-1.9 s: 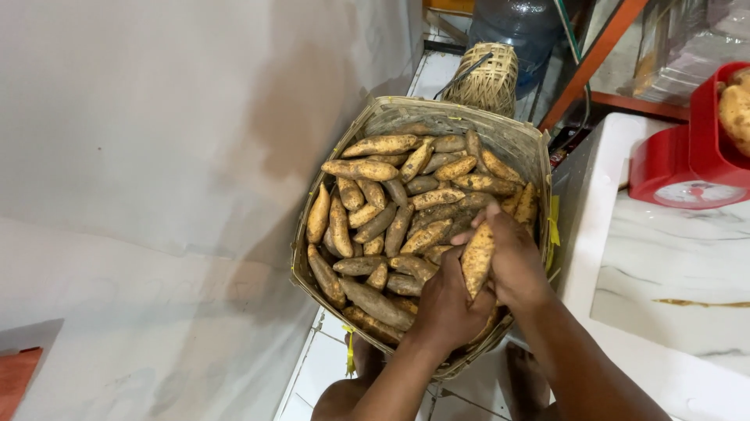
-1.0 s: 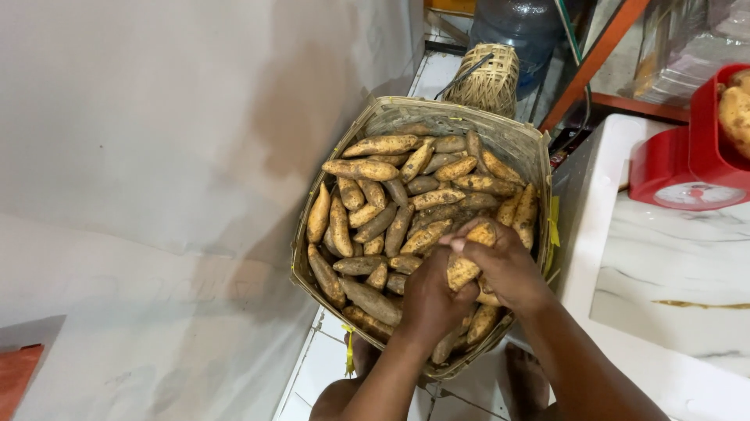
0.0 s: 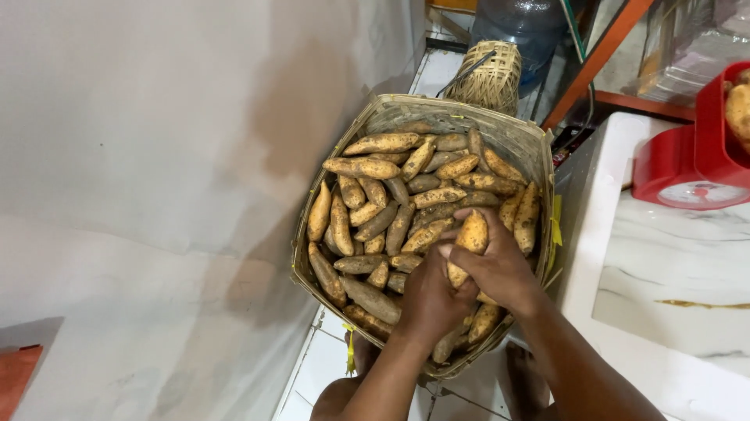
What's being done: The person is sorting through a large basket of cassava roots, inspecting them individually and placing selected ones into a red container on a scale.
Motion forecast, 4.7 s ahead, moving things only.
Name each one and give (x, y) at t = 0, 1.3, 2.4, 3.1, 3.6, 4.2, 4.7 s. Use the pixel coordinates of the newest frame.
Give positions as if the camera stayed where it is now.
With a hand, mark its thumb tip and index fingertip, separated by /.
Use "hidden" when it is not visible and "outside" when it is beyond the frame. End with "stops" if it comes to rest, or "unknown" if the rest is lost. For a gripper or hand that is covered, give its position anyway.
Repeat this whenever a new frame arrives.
long yellow-brown cassava root: (466, 249) (476, 249) (489, 273) (494, 273) (485, 272) (473, 270) (458, 255)
left hand: (481, 282)/(463, 251) (487, 286)/(475, 241) (473, 262)/(487, 248) (471, 260)/(501, 281) (485, 264)/(484, 273) (458, 252)/(477, 256) (444, 242)/(472, 246)
right hand: (446, 249)/(456, 213) (470, 235)/(458, 225) (498, 206)/(467, 242) (505, 202)/(462, 225) (491, 208)/(458, 232) (472, 218)/(450, 213) (452, 229)/(443, 217)

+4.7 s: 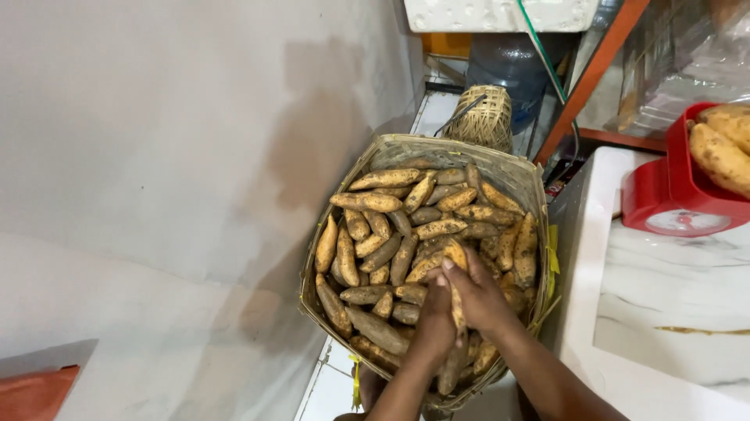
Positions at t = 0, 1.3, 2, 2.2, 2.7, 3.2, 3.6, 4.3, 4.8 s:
long yellow-brown cassava root: (456, 284) (464, 287) (459, 277) (479, 284) (469, 282) (481, 303) (469, 283) stops
left hand: (441, 271)/(469, 275) (464, 285)/(465, 282) (464, 279)/(456, 278) (483, 294)/(471, 286) (463, 285)/(462, 276) (462, 279)/(487, 287) (454, 278)/(467, 270) (449, 278)/(463, 279) (446, 274)/(461, 262)
right hand: (449, 259)/(441, 248) (466, 249)/(445, 252) (470, 254)/(462, 247) (492, 234)/(457, 239) (479, 245)/(449, 252) (475, 250)/(461, 241) (458, 257)/(459, 239) (454, 262)/(454, 243) (456, 262)/(465, 237)

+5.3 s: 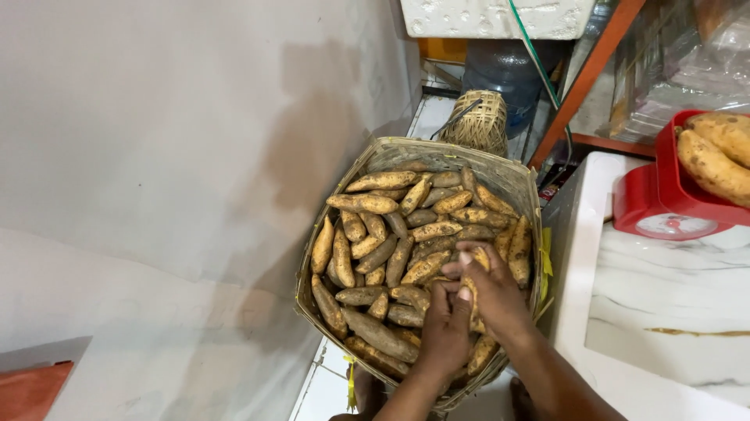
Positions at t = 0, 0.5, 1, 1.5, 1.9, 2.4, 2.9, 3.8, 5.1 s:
long yellow-brown cassava root: (475, 288) (479, 290) (465, 278) (468, 283) (472, 287) (453, 278) (477, 285) (466, 290) (460, 271)
left hand: (465, 285)/(468, 291) (482, 299)/(475, 292) (456, 279)/(461, 272) (450, 281)/(472, 282) (477, 297)/(470, 284) (434, 277)/(444, 264) (476, 293)/(476, 290) (459, 282)/(472, 273) (442, 275)/(466, 277)
right hand: (466, 252)/(462, 245) (488, 245)/(454, 260) (453, 258)/(450, 250) (464, 255)/(446, 263) (481, 242)/(457, 269) (441, 266)/(476, 239) (485, 237)/(466, 256) (470, 247)/(453, 249) (445, 267)/(454, 243)

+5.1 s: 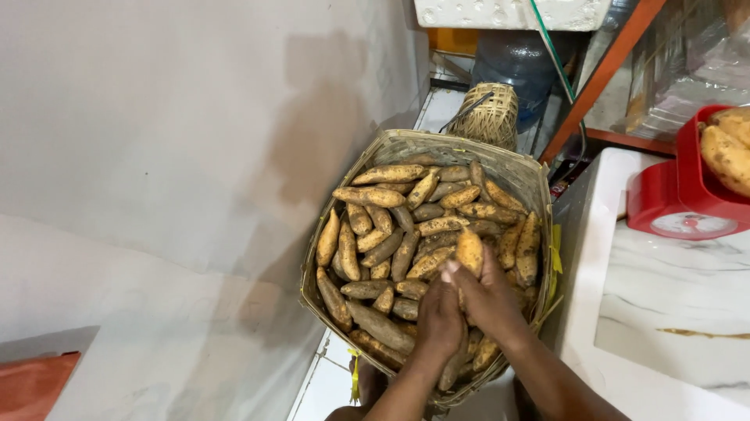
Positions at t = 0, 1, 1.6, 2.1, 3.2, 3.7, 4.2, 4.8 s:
long yellow-brown cassava root: (468, 268) (468, 269) (492, 287) (455, 270) (466, 274) (487, 287) (465, 276) (474, 277)
left hand: (449, 272)/(473, 274) (458, 276)/(466, 275) (491, 299)/(487, 294) (449, 275)/(456, 279) (455, 271)/(459, 273) (490, 299)/(483, 290) (461, 278)/(463, 274) (462, 278)/(469, 289)
right hand: (453, 263)/(461, 240) (455, 262)/(477, 225) (513, 229)/(483, 251) (449, 270)/(460, 235) (465, 257)/(470, 237) (494, 239)/(474, 228) (466, 256)/(456, 244) (472, 247)/(465, 231)

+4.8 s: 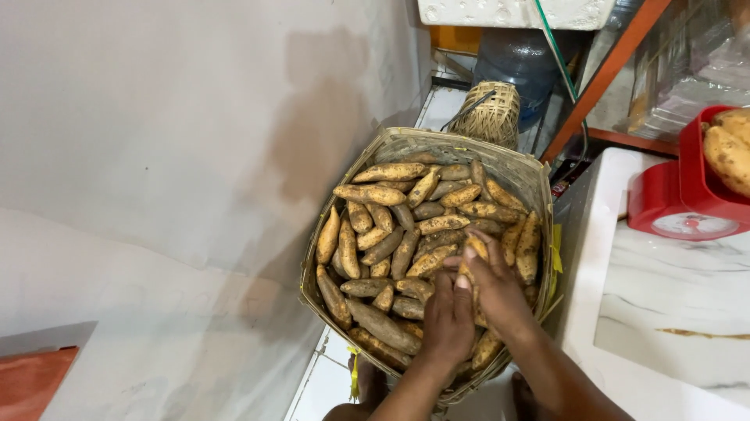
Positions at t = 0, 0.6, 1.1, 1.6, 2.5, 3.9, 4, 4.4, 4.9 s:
long yellow-brown cassava root: (475, 275) (493, 282) (468, 266) (471, 273) (453, 270) (433, 285) (430, 290) (450, 270) (437, 285)
left hand: (462, 276)/(469, 287) (494, 291)/(491, 286) (475, 284)/(461, 274) (461, 274)/(476, 278) (444, 268)/(455, 279) (422, 247)/(436, 251) (404, 245)/(424, 256) (455, 269)/(432, 250) (426, 258)/(428, 252)
right hand: (473, 245)/(466, 229) (503, 228)/(480, 241) (469, 249)/(481, 236) (475, 247)/(462, 235) (452, 263)/(446, 242) (439, 278)/(433, 246) (428, 293)/(426, 254) (463, 262)/(458, 253) (446, 272)/(434, 251)

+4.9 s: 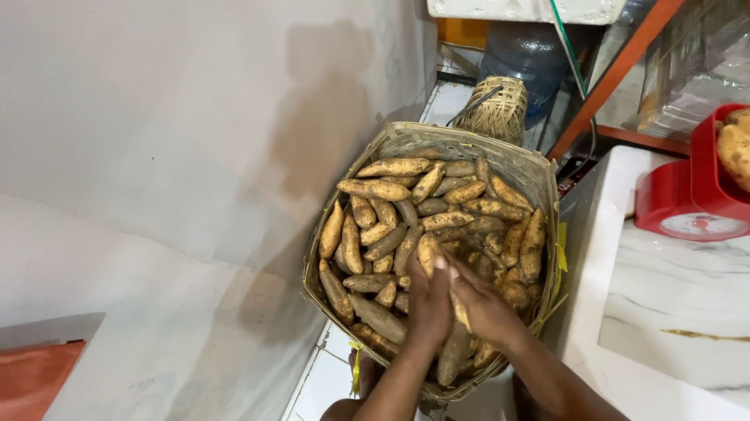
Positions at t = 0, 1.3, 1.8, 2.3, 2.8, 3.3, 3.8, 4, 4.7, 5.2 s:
long yellow-brown cassava root: (443, 281) (420, 285) (427, 269) (425, 273) (428, 290) (451, 271) (436, 289) (444, 271) (445, 271) (431, 265)
left hand: (432, 254)/(434, 248) (391, 237)/(405, 235) (430, 248)/(414, 249) (411, 243)/(408, 237) (396, 237)/(417, 245) (467, 261)/(422, 241) (405, 236)/(424, 244) (447, 248)/(432, 237) (466, 261)/(415, 245) (434, 245)/(430, 247)
right hand: (453, 268)/(440, 247) (438, 283)/(424, 277) (449, 272)/(435, 276) (444, 285)/(438, 278) (448, 279)/(428, 292) (470, 268)/(467, 259) (449, 281)/(426, 292) (458, 270)/(453, 267) (470, 271)/(464, 269) (448, 284)/(447, 274)

